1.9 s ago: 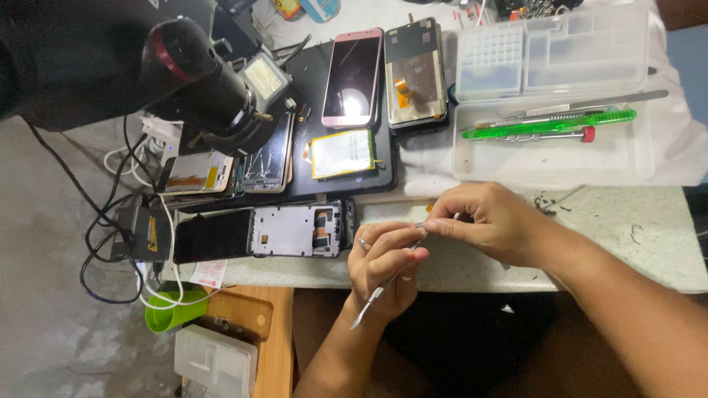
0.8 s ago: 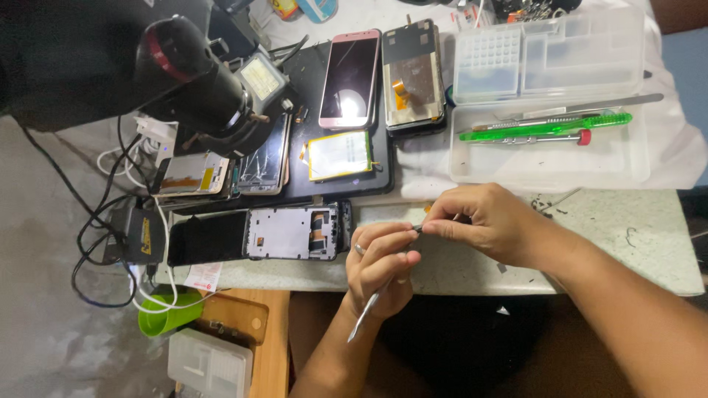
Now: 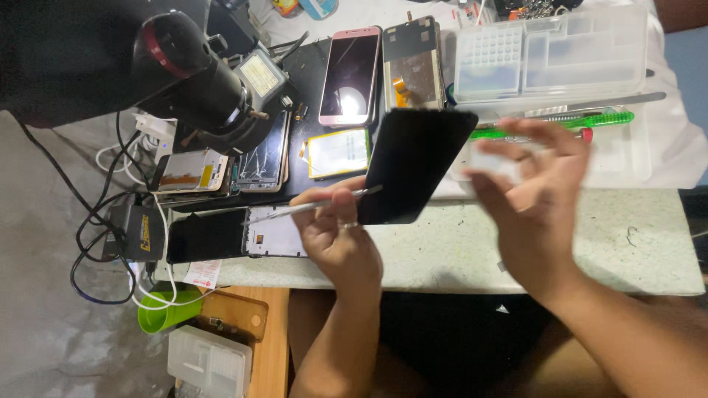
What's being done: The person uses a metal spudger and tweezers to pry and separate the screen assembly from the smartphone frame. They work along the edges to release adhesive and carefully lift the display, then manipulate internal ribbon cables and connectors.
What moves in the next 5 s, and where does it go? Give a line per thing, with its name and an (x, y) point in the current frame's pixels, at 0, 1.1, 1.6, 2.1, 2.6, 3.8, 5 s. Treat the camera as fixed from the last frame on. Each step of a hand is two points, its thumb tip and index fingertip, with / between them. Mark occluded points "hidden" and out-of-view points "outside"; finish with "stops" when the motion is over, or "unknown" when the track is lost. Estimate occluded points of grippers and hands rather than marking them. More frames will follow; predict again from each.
black smartphone screen assembly: (413, 165) (671, 97) (646, 97) (631, 87) (542, 122) (455, 181) (473, 181)
thin double-ended metal spudger: (315, 205) (544, 165) (532, 166) stops
craft knife with round metal handle: (559, 115) (559, 115) (536, 121) (510, 119) (349, 195) (338, 281) (373, 289)
left hand: (342, 197)/(331, 194) (527, 161)/(502, 161) (502, 119)/(493, 127) (459, 119)/(473, 122) (403, 210)/(384, 177) (398, 229)/(380, 225) (419, 233)/(399, 231)
right hand: (480, 180)/(533, 127) (703, 58)/(699, 29) (690, 84)/(673, 55) (651, 91)/(659, 75) (534, 139)/(545, 107) (437, 201)/(452, 166) (436, 202)/(471, 164)

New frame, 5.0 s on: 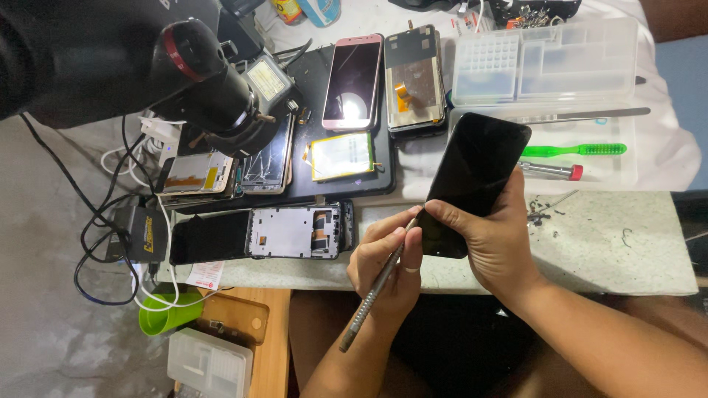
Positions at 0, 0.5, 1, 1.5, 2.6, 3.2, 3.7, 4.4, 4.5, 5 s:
black smartphone screen assembly: (472, 184) (482, 182) (473, 180) (475, 174) (476, 174) (471, 178) (424, 189) (428, 223) (421, 226) (430, 218)
craft knife with round metal handle: (379, 282) (408, 291) (346, 231) (352, 230) (352, 229) (348, 212) (296, 227) (354, 234) (355, 228) (365, 236)
left hand: (421, 234)/(401, 233) (434, 227)/(416, 234) (395, 207)/(386, 209) (406, 204)/(395, 203) (411, 207)/(398, 207) (406, 203)/(395, 206) (359, 206)/(347, 207) (408, 224)/(393, 226) (412, 219)/(393, 219) (415, 223)/(401, 218)
right hand: (436, 204)/(471, 167) (437, 202)/(481, 171) (433, 203)/(474, 160) (440, 196)/(477, 154) (438, 200)/(479, 154) (434, 204)/(475, 156) (419, 223)/(431, 174) (431, 236)/(422, 214) (436, 230)/(419, 212) (453, 237)/(426, 218)

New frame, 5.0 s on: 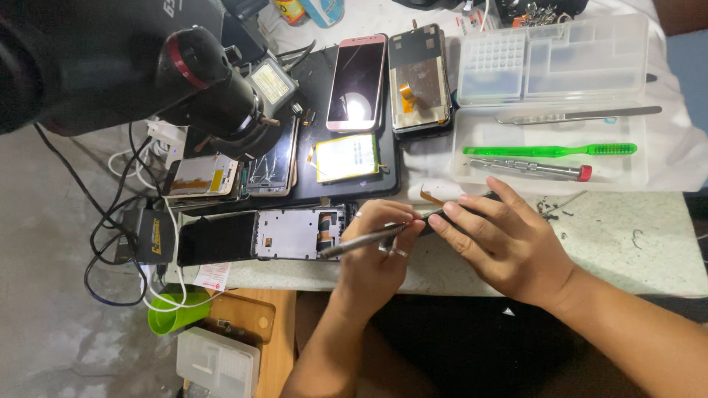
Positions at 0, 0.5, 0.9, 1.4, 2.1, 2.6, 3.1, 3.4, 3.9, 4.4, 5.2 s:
craft knife with round metal handle: (371, 238) (372, 219) (365, 206) (371, 230) (382, 239) (385, 234) (378, 210) (374, 205) (376, 212) (377, 217) (384, 237)
left hand: (421, 224)/(407, 219) (419, 220)/(394, 206) (417, 215)/(391, 202) (418, 222)/(393, 215) (422, 225)/(400, 222) (423, 221)/(404, 217) (423, 216)/(398, 206) (420, 213)/(397, 204) (421, 218)/(397, 210) (423, 220)/(401, 212) (423, 224)/(404, 222)
right hand: (459, 238)/(431, 219) (461, 241)/(437, 224) (452, 240)/(434, 224) (443, 239)/(430, 221) (441, 246)/(428, 229) (448, 247)/(438, 225) (441, 245)/(430, 222) stops

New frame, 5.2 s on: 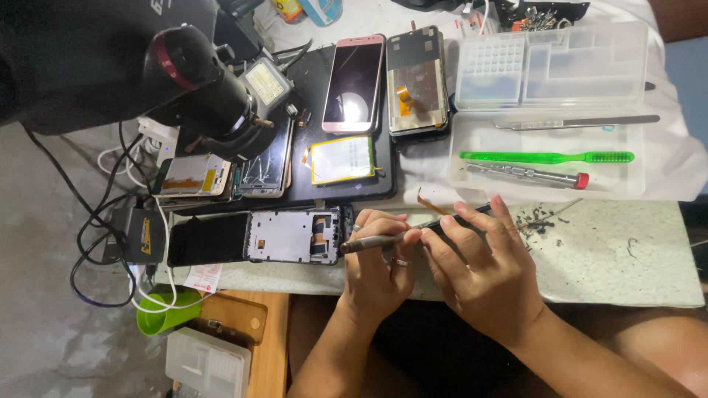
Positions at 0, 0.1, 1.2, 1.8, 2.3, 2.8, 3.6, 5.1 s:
black smartphone screen assembly: (435, 223) (435, 223) (446, 222) (451, 220) (450, 218) (451, 218) (448, 220) (433, 228)
thin double-ended metal spudger: (518, 172) (518, 172) (518, 172) (518, 172) (502, 155) (600, 126) (584, 179) (499, 230)
right hand: (430, 250)/(432, 234) (431, 249)/(432, 232) (566, 154)/(570, 149) (517, 178)/(519, 162) (530, 170)/(521, 161) (595, 127)/(587, 92) (528, 179)/(505, 184) (453, 231)/(452, 219)

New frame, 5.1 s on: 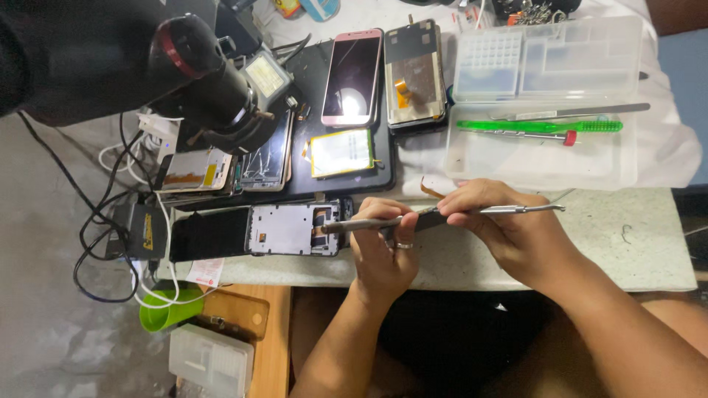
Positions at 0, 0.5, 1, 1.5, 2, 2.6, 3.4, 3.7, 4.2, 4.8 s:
thin double-ended metal spudger: (496, 210) (509, 198) (487, 221) (459, 256) (460, 243) (454, 235) stops
craft knife with round metal handle: (368, 224) (369, 202) (369, 202) (377, 217) (371, 235) (375, 229) (401, 249) (382, 226) (377, 238) (383, 233)
left hand: (415, 214)/(393, 211) (417, 208)/(396, 200) (418, 206)/(396, 200) (420, 210)/(401, 208) (414, 221)/(393, 217) (418, 219)/(398, 215) (422, 227)/(414, 222) (413, 219)/(400, 214) stops
right hand: (452, 222)/(451, 210) (464, 211)/(459, 202) (448, 224)/(447, 213) (441, 232)/(433, 225) (443, 240)/(435, 225) (435, 231)/(433, 215) (437, 230)/(434, 216) (433, 230)/(435, 217) (432, 230)/(429, 215) (427, 229)/(424, 216)

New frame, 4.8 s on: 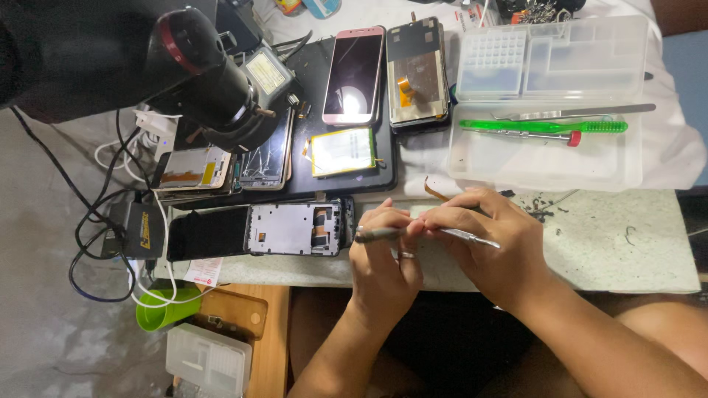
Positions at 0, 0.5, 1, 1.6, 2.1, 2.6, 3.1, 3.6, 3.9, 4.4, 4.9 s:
black smartphone screen assembly: (437, 220) (432, 223) (431, 223) (430, 226) stops
craft knife with round metal handle: (384, 233) (363, 213) (376, 258) (390, 255) (381, 230) (374, 246) (396, 256) (373, 226) (374, 224) (362, 252) (382, 243)
left hand: (417, 222)/(404, 219) (411, 219)/(388, 210) (418, 230)/(403, 229) (419, 233)/(407, 229) (408, 225)/(402, 223) (409, 229)/(398, 227) (417, 232)/(406, 230) (405, 221)/(395, 221) (405, 221)/(396, 220) (401, 233)/(392, 229) (413, 233)/(400, 228)

